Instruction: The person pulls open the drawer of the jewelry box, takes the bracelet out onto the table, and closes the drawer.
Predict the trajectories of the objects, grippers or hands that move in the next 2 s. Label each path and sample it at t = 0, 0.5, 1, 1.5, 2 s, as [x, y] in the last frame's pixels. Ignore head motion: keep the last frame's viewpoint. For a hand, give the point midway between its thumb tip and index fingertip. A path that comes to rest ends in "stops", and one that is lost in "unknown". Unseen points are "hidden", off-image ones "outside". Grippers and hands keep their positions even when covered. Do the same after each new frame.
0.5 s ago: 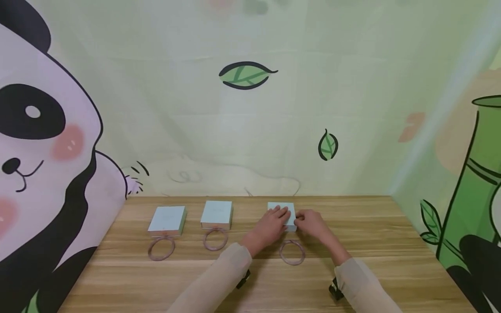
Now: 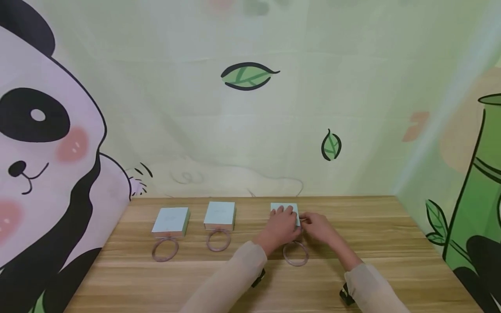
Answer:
left hand: [291, 217] [290, 218] [279, 216] [291, 223] [287, 224]
right hand: [294, 216] [304, 219] [302, 219] stops

